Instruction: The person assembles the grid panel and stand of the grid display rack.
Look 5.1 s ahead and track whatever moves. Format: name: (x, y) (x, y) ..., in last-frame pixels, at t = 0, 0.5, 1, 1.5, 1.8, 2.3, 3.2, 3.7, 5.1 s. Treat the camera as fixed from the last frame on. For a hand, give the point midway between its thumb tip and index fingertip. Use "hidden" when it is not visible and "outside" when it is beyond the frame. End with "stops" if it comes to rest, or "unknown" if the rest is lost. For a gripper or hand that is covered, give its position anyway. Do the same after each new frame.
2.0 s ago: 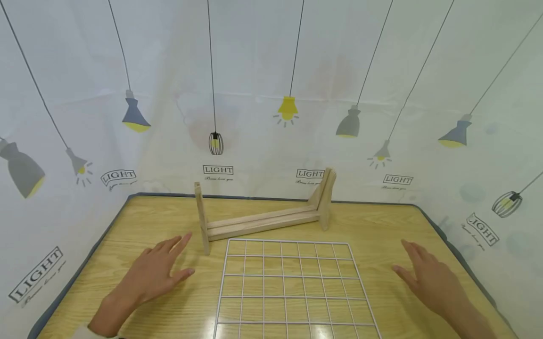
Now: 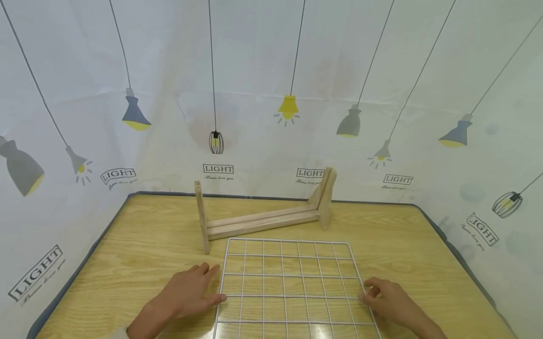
white wire grid panel: (294, 296) (294, 296) (294, 296) (294, 296) (294, 296) (295, 294) (299, 281) (300, 274) (300, 258)
left hand: (224, 278) (226, 287) (224, 291) (222, 290) (220, 291) (222, 290) (227, 272) (231, 266) (231, 241)
right hand: (357, 285) (359, 290) (360, 290) (362, 290) (362, 292) (360, 287) (366, 276) (368, 268) (370, 250)

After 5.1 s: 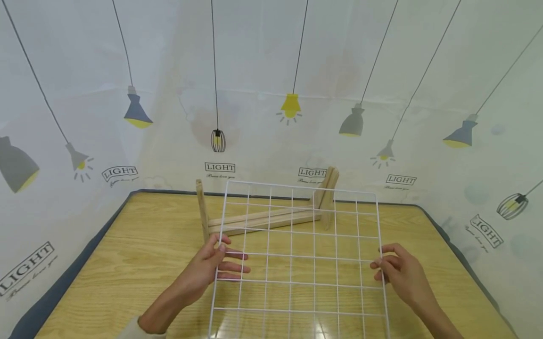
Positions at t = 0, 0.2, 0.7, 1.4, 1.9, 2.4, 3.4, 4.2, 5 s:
white wire grid panel: (301, 258) (300, 255) (298, 251) (299, 244) (302, 243) (301, 239) (304, 236) (306, 234) (308, 232)
left hand: (232, 240) (231, 238) (227, 235) (228, 232) (230, 232) (229, 231) (232, 230) stops
right hand: (372, 251) (372, 249) (371, 243) (346, 234) (305, 242) (298, 240) (294, 244) (296, 243) (298, 242)

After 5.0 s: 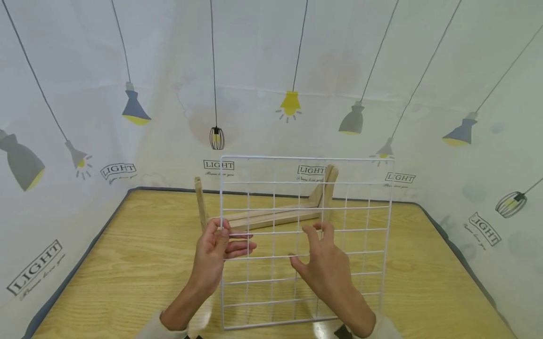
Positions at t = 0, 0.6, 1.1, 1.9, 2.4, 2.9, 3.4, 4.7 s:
white wire grid panel: (307, 231) (309, 229) (314, 224) (325, 218) (332, 214) (334, 208) (335, 204) (335, 198)
wooden rack stand: (266, 217) (266, 217) (266, 217) (266, 217) (264, 217) (265, 218) (268, 222) (283, 240)
left hand: (233, 226) (234, 224) (228, 212) (198, 198) (207, 201) (206, 202) (208, 205) (220, 215)
right hand: (297, 240) (298, 238) (303, 233) (312, 223) (317, 220) (319, 216) (320, 213) (318, 203)

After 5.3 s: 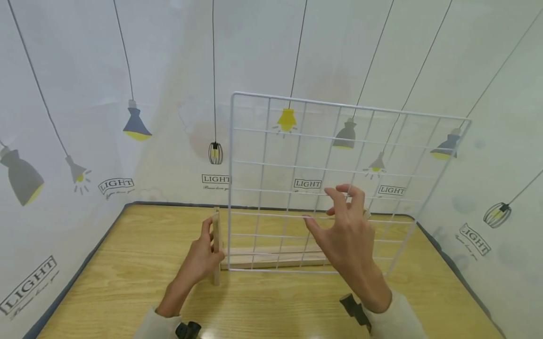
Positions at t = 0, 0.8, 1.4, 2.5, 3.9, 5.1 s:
white wire grid panel: (331, 195) (329, 182) (332, 172) (335, 158) (329, 147) (326, 148)
right hand: (315, 203) (312, 189) (312, 181) (314, 167) (306, 157) (303, 157)

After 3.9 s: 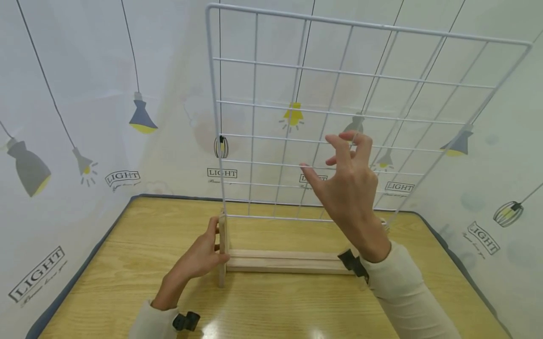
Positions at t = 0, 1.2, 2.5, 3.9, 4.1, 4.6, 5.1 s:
white wire grid panel: (338, 143) (335, 144) (327, 151) (322, 160) stops
left hand: (231, 233) (231, 233) (229, 212) (232, 164) stops
right hand: (314, 152) (311, 153) (306, 160) (315, 169) (340, 165) (411, 153) (412, 153)

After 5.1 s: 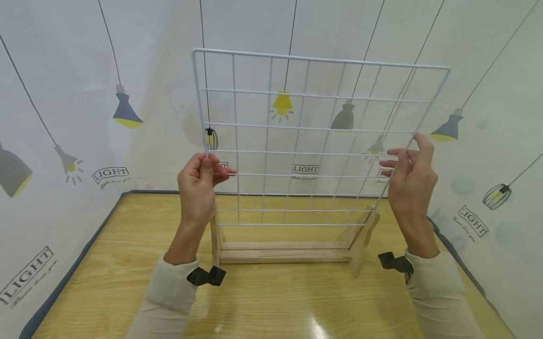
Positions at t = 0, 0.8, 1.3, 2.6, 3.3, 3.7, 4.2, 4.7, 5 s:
white wire grid panel: (307, 153) (307, 160) (306, 165) (305, 175) (305, 178) (303, 181) (303, 183) stops
left hand: (219, 160) (221, 165) (221, 171) (222, 180) (224, 182) (224, 184) (223, 187) stops
right hand: (400, 142) (398, 148) (394, 153) (388, 164) (385, 169) (385, 171) (384, 173) stops

